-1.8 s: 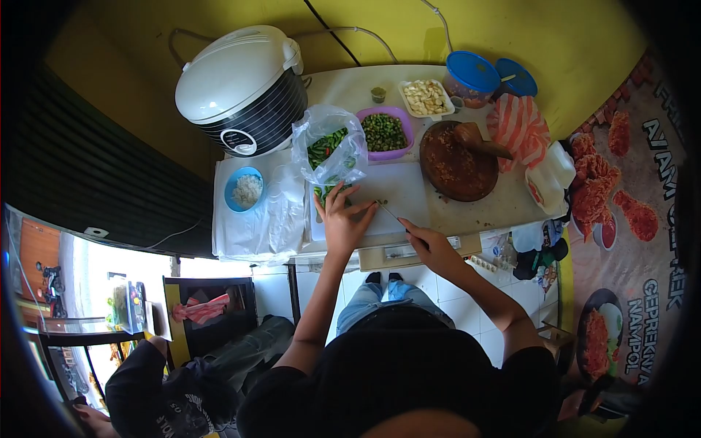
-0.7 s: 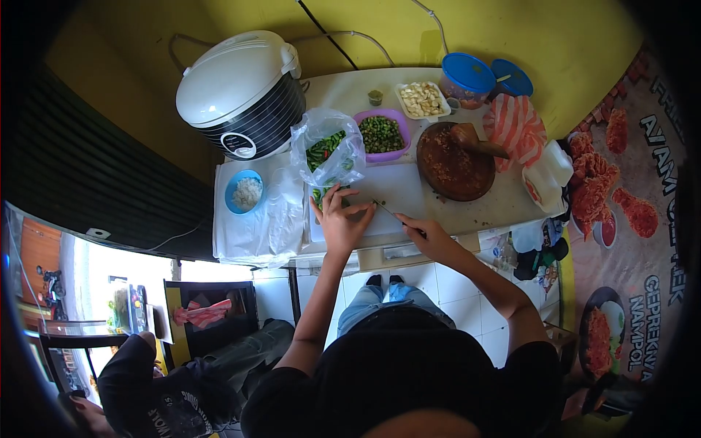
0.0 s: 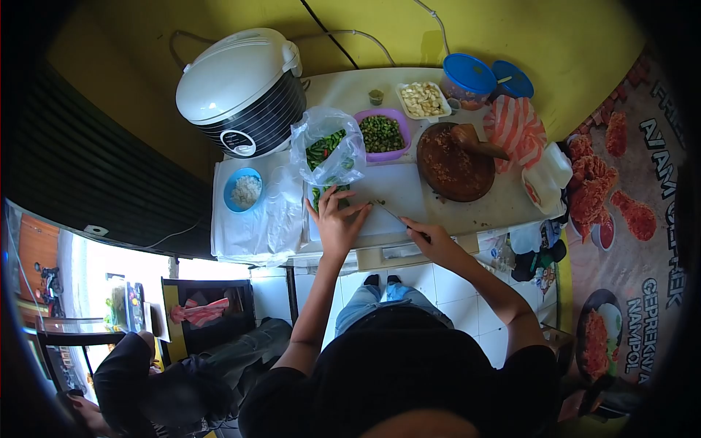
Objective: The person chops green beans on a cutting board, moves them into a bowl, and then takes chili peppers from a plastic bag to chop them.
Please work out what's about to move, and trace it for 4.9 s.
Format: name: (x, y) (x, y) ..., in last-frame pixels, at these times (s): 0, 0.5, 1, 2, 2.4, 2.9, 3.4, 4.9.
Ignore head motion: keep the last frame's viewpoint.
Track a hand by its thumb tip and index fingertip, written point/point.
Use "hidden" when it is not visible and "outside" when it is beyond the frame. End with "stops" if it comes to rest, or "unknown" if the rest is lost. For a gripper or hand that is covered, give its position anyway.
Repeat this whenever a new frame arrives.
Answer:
black-handled knife: (402, 220) (396, 218) (395, 220) (392, 216) (394, 218) (400, 209) (400, 206) (395, 220)

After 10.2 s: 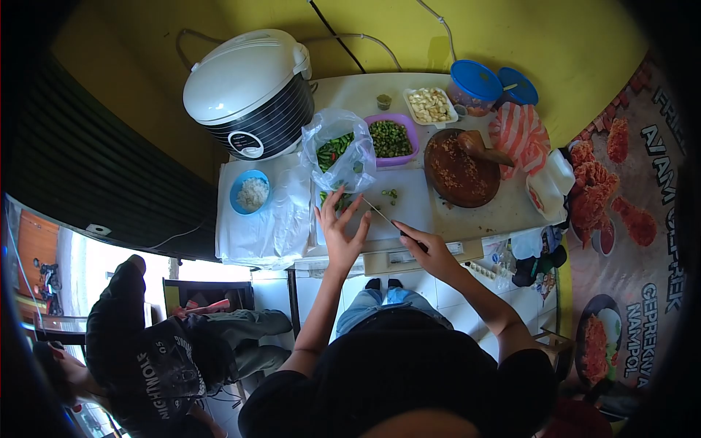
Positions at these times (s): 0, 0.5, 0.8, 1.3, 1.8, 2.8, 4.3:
black-handled knife: (394, 224) (399, 224) (401, 222) (404, 221) (400, 228) (396, 223) (407, 207)
clear plastic bag of chilies: (338, 149) (338, 149) (338, 149) (338, 149) (338, 149) (338, 149) (333, 135)
left hand: (367, 216)/(362, 200) (369, 217)/(370, 204) (368, 215)/(372, 206) (372, 212)/(365, 210) (372, 215)/(368, 209) (371, 215)/(368, 210) (339, 162)/(339, 149)
right hand: (403, 243)/(394, 226) (405, 241)/(398, 221) (408, 241)/(401, 220) (412, 241)/(405, 221) (405, 244)/(398, 225) (402, 237)/(395, 220) (412, 217)/(402, 201)

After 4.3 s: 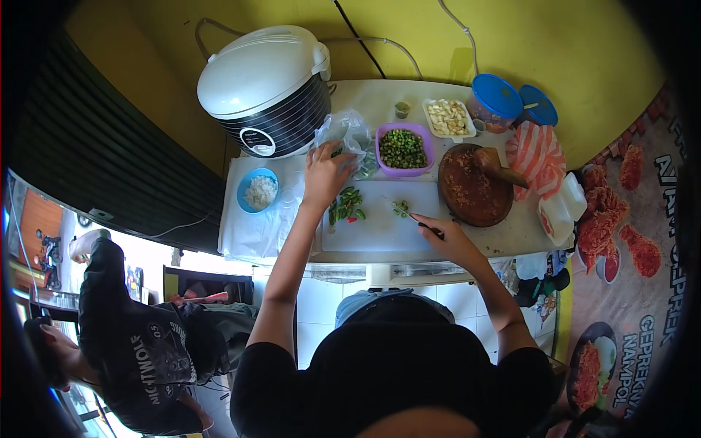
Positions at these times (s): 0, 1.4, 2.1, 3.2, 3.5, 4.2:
black-handled knife: (416, 221) (413, 238) (410, 235) (405, 223) (412, 221) (414, 223)
left hand: (351, 168)/(353, 155) (382, 226)/(377, 218) (378, 219)/(375, 210) (375, 230)/(375, 220) (380, 230)/(378, 221) (383, 228)/(380, 221)
right hand: (420, 232)/(412, 214) (417, 252)/(409, 235) (415, 253)/(411, 235) (407, 255)/(408, 218) (415, 253)/(415, 215) (418, 241)/(411, 219)

